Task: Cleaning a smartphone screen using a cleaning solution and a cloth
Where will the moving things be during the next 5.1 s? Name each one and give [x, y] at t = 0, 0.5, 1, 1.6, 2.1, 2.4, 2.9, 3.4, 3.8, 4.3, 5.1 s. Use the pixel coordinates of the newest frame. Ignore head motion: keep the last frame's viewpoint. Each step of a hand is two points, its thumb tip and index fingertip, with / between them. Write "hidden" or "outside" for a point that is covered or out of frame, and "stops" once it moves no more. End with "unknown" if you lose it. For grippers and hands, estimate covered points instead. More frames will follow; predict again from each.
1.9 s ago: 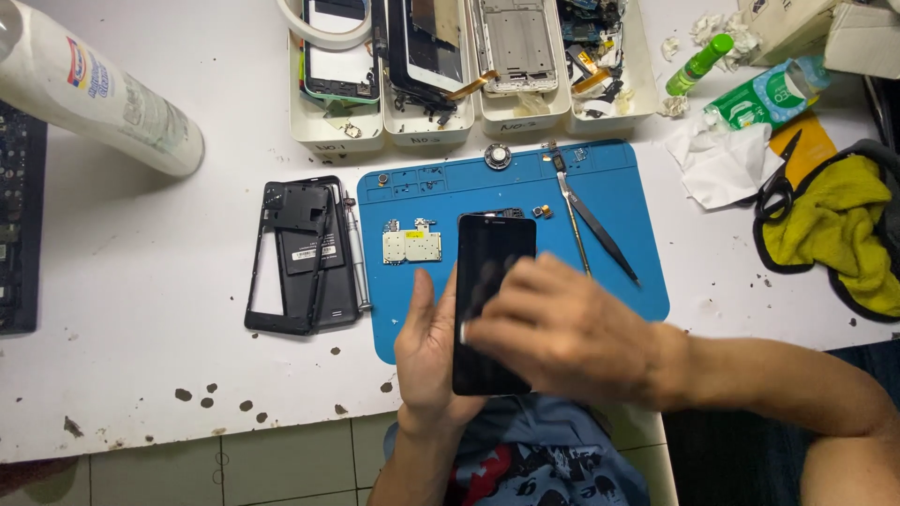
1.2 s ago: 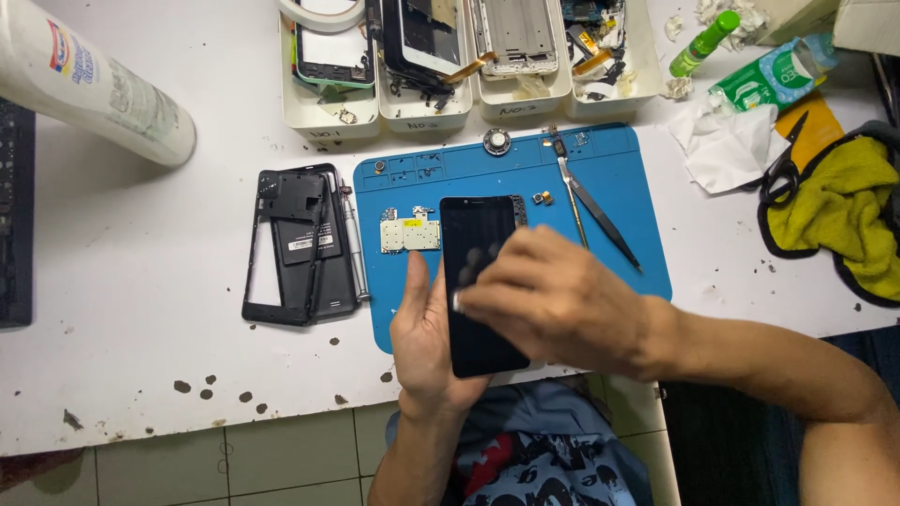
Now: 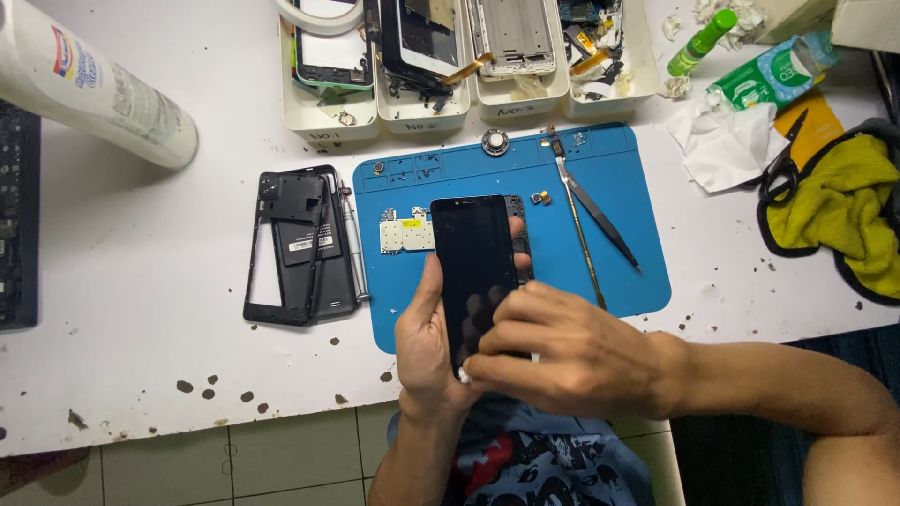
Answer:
black smartphone screen: [478, 287] [486, 294] [495, 302] [492, 302] [501, 310] [479, 303] [485, 303] [497, 307] [495, 308] [492, 304] [487, 305]
small white tissue wad: [463, 374] [467, 332] [465, 216] [458, 294] [461, 225] [487, 211] [499, 217] [464, 216] [459, 212] [454, 235] [450, 257]
left hand: [431, 253]/[502, 223] [436, 265]/[510, 239] [448, 268]/[516, 250] [444, 270]/[504, 250] [460, 270]/[526, 256] [433, 267]/[505, 244] [439, 267]/[519, 250] [434, 267]/[521, 250] [431, 270]/[517, 253] [425, 266]/[509, 258] [424, 267]/[505, 257]
right hand: [474, 379]/[472, 365] [481, 342]/[474, 327] [473, 230]/[473, 209] [465, 301]/[463, 285] [468, 237]/[466, 216] [495, 225]/[495, 211] [505, 229]/[506, 213] [469, 226]/[473, 212] [462, 225]/[469, 208] [456, 246]/[462, 230] [460, 271]/[456, 253]

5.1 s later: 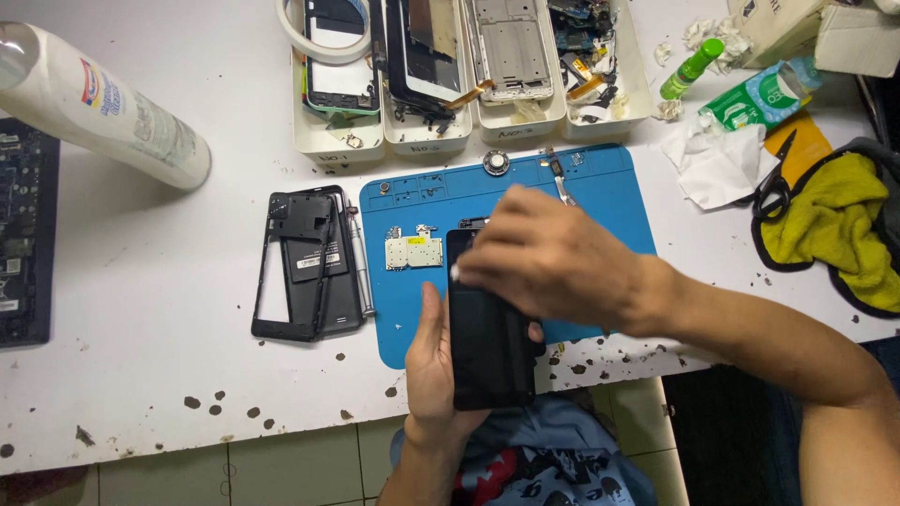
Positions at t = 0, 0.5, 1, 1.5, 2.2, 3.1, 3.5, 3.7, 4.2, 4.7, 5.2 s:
black smartphone screen: [491, 319] [488, 316] [498, 325] [502, 323] [507, 329] [503, 327] [498, 324] [491, 318] [480, 315] stops
small white tissue wad: [454, 273] [456, 337] [454, 255] [475, 245] [481, 242] [457, 248] [462, 235] [456, 339] [473, 392] [495, 352] [503, 323]
left hand: [429, 282]/[508, 272] [433, 287]/[496, 269] [451, 290]/[529, 288] [454, 290]/[532, 282] [463, 294]/[535, 284] [431, 288]/[522, 275] [428, 289]/[520, 278] [427, 284]/[479, 291] [434, 284]/[514, 258] stops
right hand: [465, 286]/[460, 268] [466, 341]/[462, 329] [460, 264]/[461, 248] [486, 252]/[485, 237] [490, 254]/[489, 235] [468, 263]/[466, 241] [466, 260]/[468, 240] [463, 348]/[467, 335] [486, 389]/[476, 385] [507, 362]/[501, 348] [512, 334]/[509, 316]

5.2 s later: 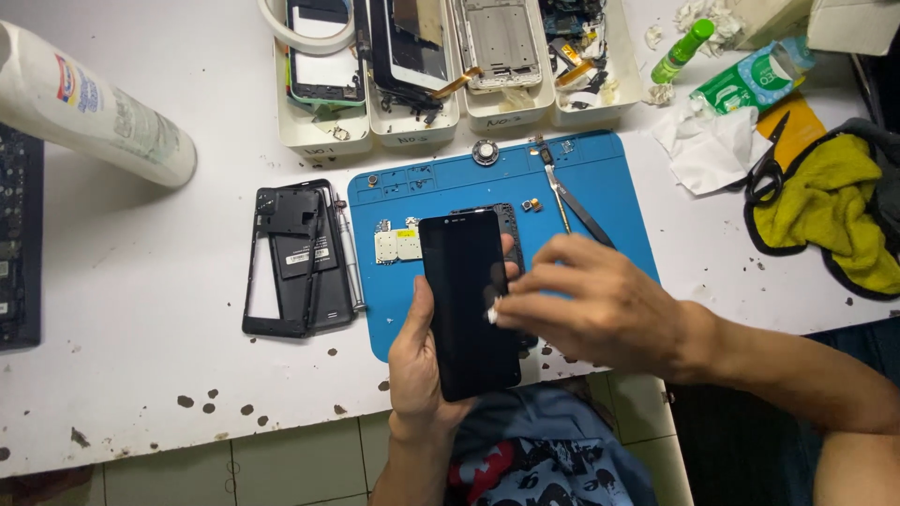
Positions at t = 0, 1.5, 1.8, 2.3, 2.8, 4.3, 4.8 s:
black smartphone screen: [470, 305] [480, 312] [478, 314] [491, 322] [504, 325] [433, 287] [474, 284]
small white tissue wad: [492, 315] [503, 284] [503, 261] [518, 239] [494, 246] [493, 234] [445, 207]
left hand: [419, 275]/[497, 244] [435, 284]/[479, 256] [435, 282]/[487, 253] [452, 288]/[499, 261] [467, 287]/[515, 259] [358, 263]/[425, 206] [405, 246]/[469, 206]
right hand: [501, 325]/[498, 308] [511, 295]/[508, 277] [507, 275]/[507, 256] [522, 252]/[522, 233] [503, 257]/[500, 237] [502, 241]/[491, 224] [450, 220]/[453, 201]

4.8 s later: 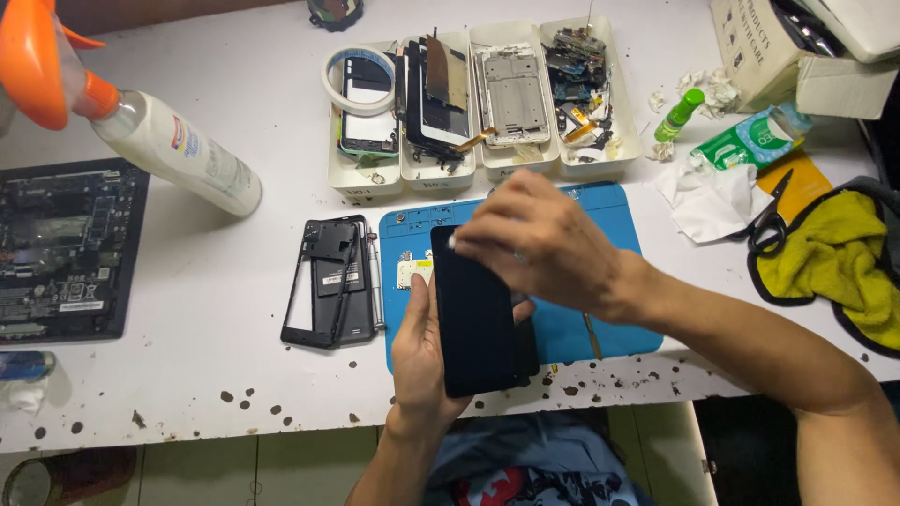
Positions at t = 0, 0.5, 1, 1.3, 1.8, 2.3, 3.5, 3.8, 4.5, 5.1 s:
black smartphone screen: [475, 309] [479, 266] [467, 253] [461, 259] [452, 284] [459, 302] [490, 321] [488, 320] [487, 325] [497, 336]
small white tissue wad: [453, 242] [448, 286] [442, 288] [465, 341] [482, 357] [506, 365] [528, 305] [507, 325] [505, 363] [507, 285]
left hand: [418, 273]/[475, 242] [415, 224]/[475, 232] [425, 217]/[467, 218] [415, 221]/[490, 200] [402, 266]/[465, 225] [415, 290]/[456, 242] [445, 285]/[505, 261] [445, 283]/[508, 266] [443, 287]/[501, 265] [458, 298]/[509, 283]
right hand: [456, 253]/[460, 237] [453, 291]/[455, 285] [450, 291]/[449, 283] [474, 349]/[471, 335] [485, 369]/[486, 352] [507, 375]/[511, 359] [529, 316]/[529, 302] [513, 336]/[512, 318] [510, 374]/[507, 359] [514, 297]/[513, 279]

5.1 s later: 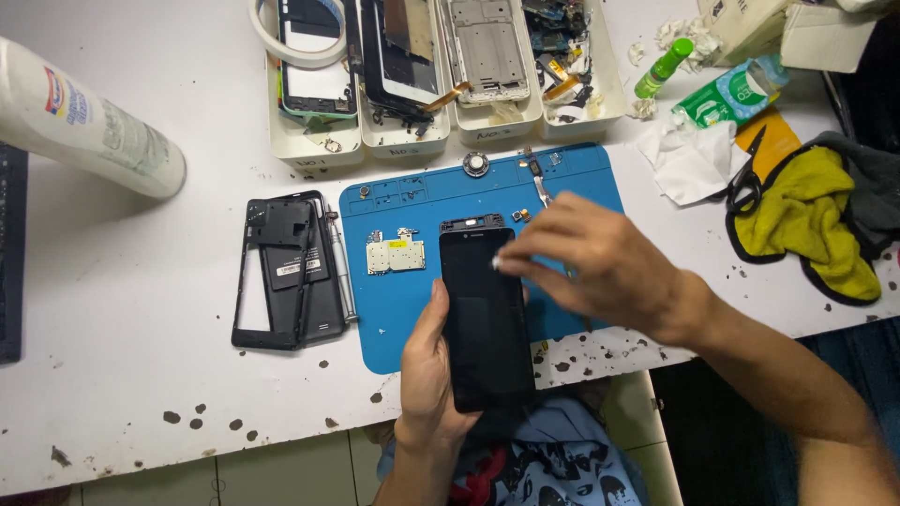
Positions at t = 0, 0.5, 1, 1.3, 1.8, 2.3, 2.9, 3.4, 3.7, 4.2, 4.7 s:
small white tissue wad: [496, 263] [481, 241] [503, 246] [470, 248] [494, 247] [474, 236] [463, 283] [454, 255] [451, 298] [446, 238] [447, 234]
left hand: [441, 280]/[495, 260] [455, 284]/[506, 260] [442, 284]/[500, 257] [452, 285]/[513, 271] [435, 284]/[499, 258] [436, 282]/[499, 260] [440, 266]/[497, 253] [444, 270]/[487, 253] [429, 267]/[484, 249] [420, 271]/[489, 240] [419, 273]/[486, 243]
right hand: [505, 276]/[503, 257] [488, 250]/[487, 237] [511, 257]/[509, 239] [479, 258]/[477, 240] [502, 256]/[500, 241] [482, 240]/[483, 228] [477, 289]/[471, 280] [461, 268]/[460, 248] [458, 301]/[457, 289] [451, 249]/[455, 227] [452, 244]/[452, 227]

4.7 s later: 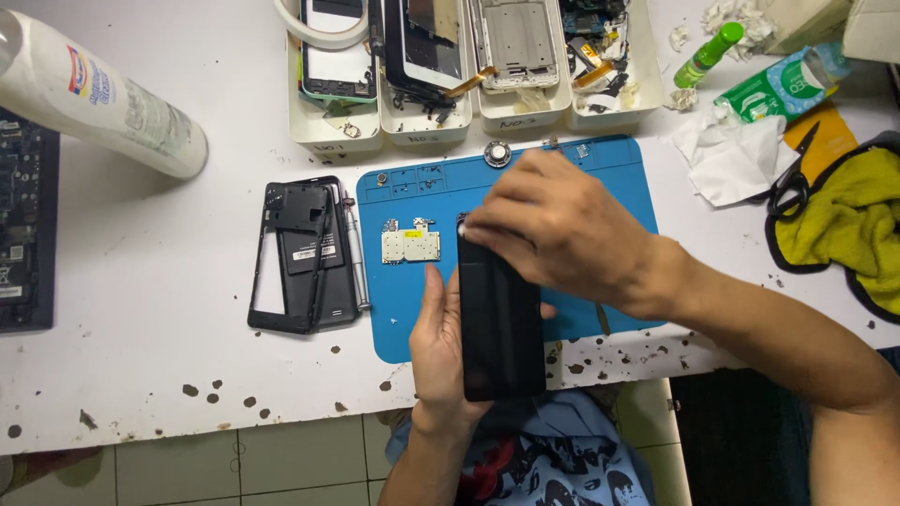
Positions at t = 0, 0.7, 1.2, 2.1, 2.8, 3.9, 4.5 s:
black smartphone screen: [502, 312] [489, 301] [481, 303] [490, 303] [501, 316] [506, 320] [494, 312]
small white tissue wad: [463, 229] [470, 377] [528, 316] [512, 322] [502, 247] [477, 215] [562, 171]
left hand: [433, 266]/[503, 239] [432, 265]/[518, 249] [429, 264]/[495, 231] [441, 262]/[509, 238] [454, 275]/[514, 254] [459, 277]/[520, 262] [437, 271]/[504, 238]
right hand: [467, 240]/[468, 222] [476, 378]/[477, 367] [536, 322]/[528, 309] [517, 336]/[516, 318] [509, 260]/[511, 246] [484, 224]/[488, 209] [574, 167]/[560, 158]

